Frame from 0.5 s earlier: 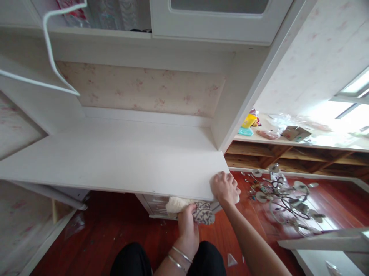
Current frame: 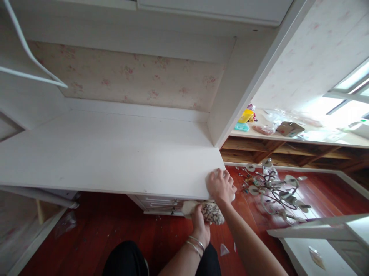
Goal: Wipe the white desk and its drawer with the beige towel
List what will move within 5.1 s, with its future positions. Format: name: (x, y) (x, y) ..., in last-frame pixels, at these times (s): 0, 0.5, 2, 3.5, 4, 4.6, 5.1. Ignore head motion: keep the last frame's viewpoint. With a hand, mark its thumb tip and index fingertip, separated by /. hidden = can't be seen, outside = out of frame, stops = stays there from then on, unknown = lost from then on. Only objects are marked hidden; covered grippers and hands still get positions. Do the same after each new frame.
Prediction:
beige towel with patterned patch: (204, 212) (159, 209) (176, 211) hidden (147, 211) (123, 152) (151, 158)
left hand: (201, 204)/(202, 203) (161, 205)/(159, 203) (175, 207)/(174, 204) unknown

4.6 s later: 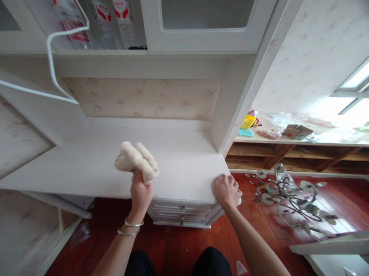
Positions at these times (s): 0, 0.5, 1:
beige towel with patterned patch: (137, 160) (160, 165) (157, 164)
left hand: (148, 179)/(148, 169) (161, 174)/(167, 165) (147, 183)/(154, 170)

